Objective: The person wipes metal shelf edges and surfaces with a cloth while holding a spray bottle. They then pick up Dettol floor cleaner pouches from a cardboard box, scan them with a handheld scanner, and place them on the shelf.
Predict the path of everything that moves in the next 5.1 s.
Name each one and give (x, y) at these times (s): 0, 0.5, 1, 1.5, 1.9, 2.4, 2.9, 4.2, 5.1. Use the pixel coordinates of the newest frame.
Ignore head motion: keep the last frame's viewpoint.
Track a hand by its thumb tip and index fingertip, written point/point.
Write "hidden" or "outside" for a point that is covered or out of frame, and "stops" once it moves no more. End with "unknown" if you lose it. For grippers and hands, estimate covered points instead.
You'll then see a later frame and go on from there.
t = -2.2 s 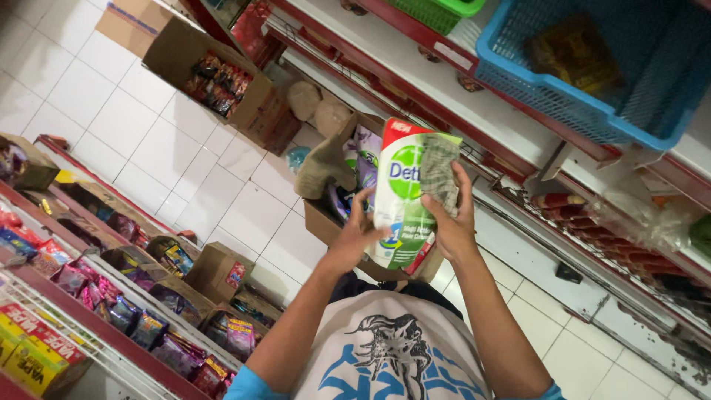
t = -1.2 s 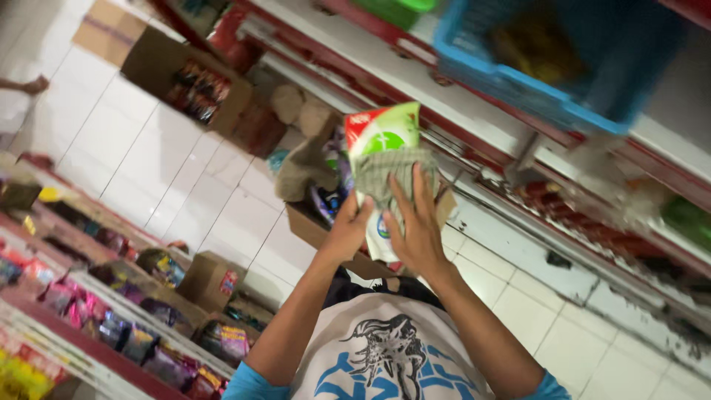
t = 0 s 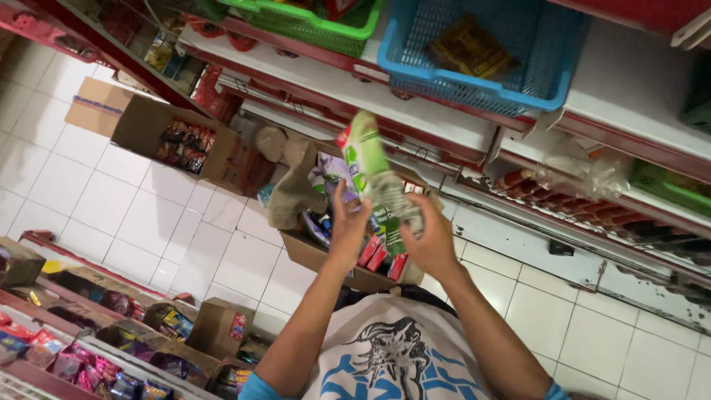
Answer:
green Dettol floor cleaner pouch: (372, 180) (342, 227) (312, 252) (302, 283) (310, 286) (320, 275) (317, 250) (271, 247) (285, 271)
grey-green checked cloth: (397, 200) (343, 246) (292, 274) (311, 257) stops
black handheld barcode scanner: (315, 228) (315, 228) (315, 228) (315, 228) (301, 266) (277, 264) (293, 246) (350, 306) (328, 263)
left hand: (366, 202)/(350, 184) (325, 232)/(353, 225) (316, 277)/(323, 253) (297, 304)/(290, 274) (305, 306)/(298, 282) (305, 301)/(325, 275) (333, 281)/(294, 251) (307, 275)/(269, 255) (310, 299)/(272, 274)
right hand: (400, 224)/(405, 198) (376, 256)/(370, 237) (365, 280)/(351, 267) (357, 273)/(368, 248) (392, 256)/(392, 263) (384, 269)/(386, 254) (374, 269)/(372, 246) (388, 313)/(395, 304) (347, 265)/(346, 242)

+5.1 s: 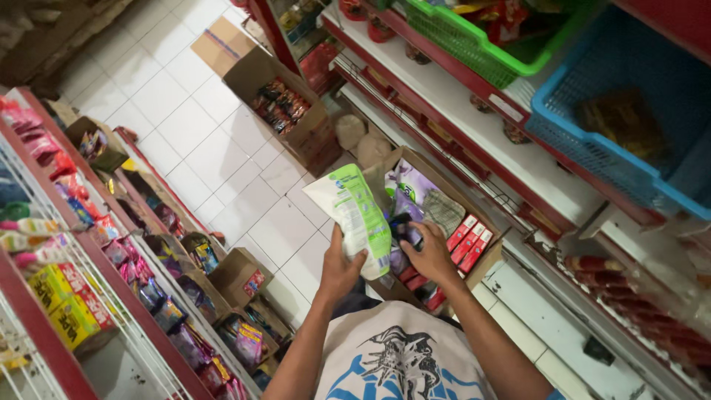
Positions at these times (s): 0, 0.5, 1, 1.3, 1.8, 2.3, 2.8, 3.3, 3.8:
green Dettol floor cleaner pouch: (355, 219) (421, 180) (388, 216) (352, 280) outside outside outside outside outside
left hand: (365, 252)/(342, 216) (425, 254)/(416, 204) (382, 242)/(344, 225) (350, 295)/(327, 279) outside outside outside outside outside
right hand: (403, 242)/(411, 222) (421, 211)/(419, 200) (422, 191)/(406, 203) (374, 235)/(358, 230) (290, 337)/(276, 319) outside outside outside outside

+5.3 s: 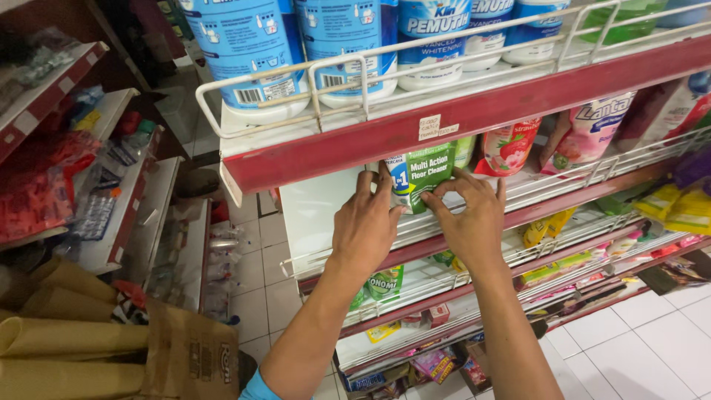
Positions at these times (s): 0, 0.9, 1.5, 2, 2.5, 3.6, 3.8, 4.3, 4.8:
green Dettol floor cleaner pouch: (422, 173) (410, 176) (452, 148) hidden hidden hidden hidden hidden hidden
left hand: (405, 211)/(385, 162) (407, 241)/(393, 209) (545, 347)/(547, 343) outside outside outside outside outside outside
right hand: (425, 198)/(438, 195) (421, 208)/(428, 206) (605, 359)/(586, 345) outside outside outside outside outside outside

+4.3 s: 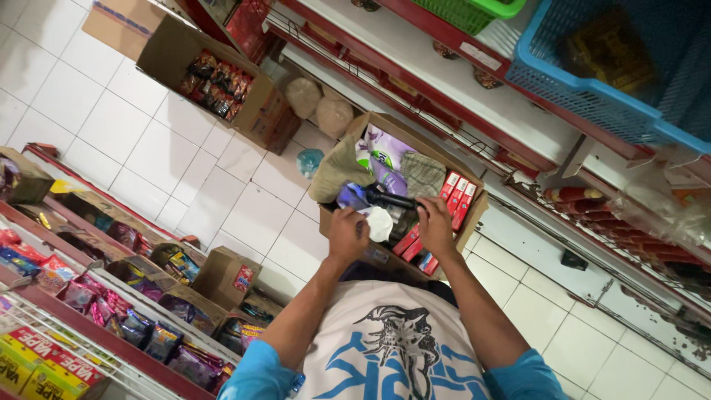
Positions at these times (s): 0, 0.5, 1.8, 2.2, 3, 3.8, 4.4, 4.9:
purple Dettol floor cleaner pouch: (374, 222) (377, 250) (390, 239) (380, 244) (421, 238) (392, 244) (417, 234) (395, 249)
grey-green checked cloth: (422, 176) (422, 176) (422, 176) (422, 176) (431, 249) (438, 239) (440, 257) (449, 273)
black handheld barcode scanner: (380, 198) (424, 299) stops
left hand: (365, 224)/(365, 221) (363, 251)/(361, 250) (376, 267)/(367, 226) (365, 268)/(355, 228) (394, 283)/(398, 260) (355, 249)/(367, 235) (395, 251)/(374, 216) (349, 241)/(379, 228)
right hand: (420, 208)/(418, 198) (404, 231)/(402, 247) (415, 241)/(401, 240) (407, 235)/(411, 222) (394, 269)/(411, 227) (426, 230)/(415, 221) (416, 254)/(419, 237) (423, 244)/(428, 217)

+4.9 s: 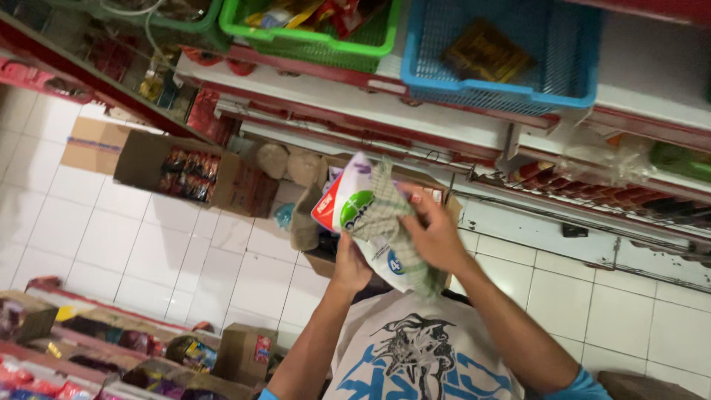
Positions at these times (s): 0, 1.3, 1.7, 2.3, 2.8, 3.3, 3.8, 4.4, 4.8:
purple Dettol floor cleaner pouch: (369, 222) (325, 206) (345, 217) (334, 223) (334, 220) (337, 210) (311, 196) (304, 198) (314, 211)
grey-green checked cloth: (394, 222) (358, 237) (375, 205) (396, 186) (359, 208) stops
black handheld barcode scanner: (340, 229) (340, 229) (340, 229) (340, 229) (355, 217) (362, 214) (380, 237) (394, 271) (417, 234)
left hand: (343, 231)/(372, 216) (279, 213)/(307, 187) (310, 217)/(334, 199) (336, 237)/(330, 221) (334, 231)/(331, 222) (314, 198)/(322, 191) (309, 165)/(330, 169) (309, 171)/(324, 175) (310, 195)/(327, 191)
right hand: (402, 217)/(403, 192) (381, 249)/(367, 230) (392, 215)/(383, 212) (414, 168)/(417, 167) (394, 216)/(390, 196) (409, 209)/(410, 206) (417, 223)/(422, 203) (433, 277)/(435, 249) (431, 238)/(438, 232)

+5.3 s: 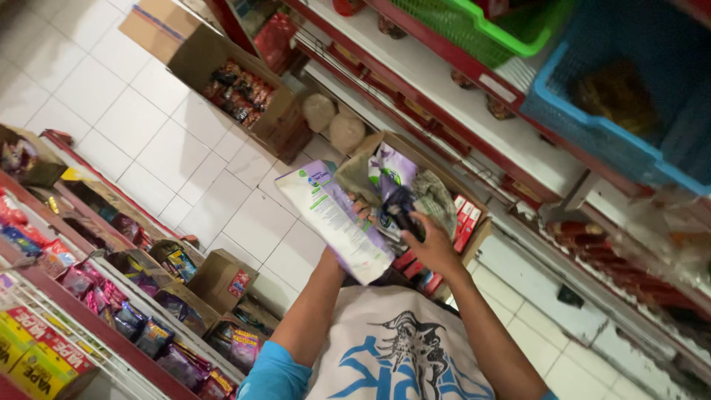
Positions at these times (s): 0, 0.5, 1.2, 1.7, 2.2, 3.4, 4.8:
purple Dettol floor cleaner pouch: (337, 220) (346, 212) outside outside outside hidden hidden
black handheld barcode scanner: (402, 213) (391, 235) (374, 269) (374, 269) hidden hidden hidden
left hand: (341, 197)/(354, 191) (321, 214)/(319, 205) outside outside outside outside outside
right hand: (401, 233)/(410, 213) (389, 237)/(386, 220) (321, 362)/(276, 328) outside outside outside outside

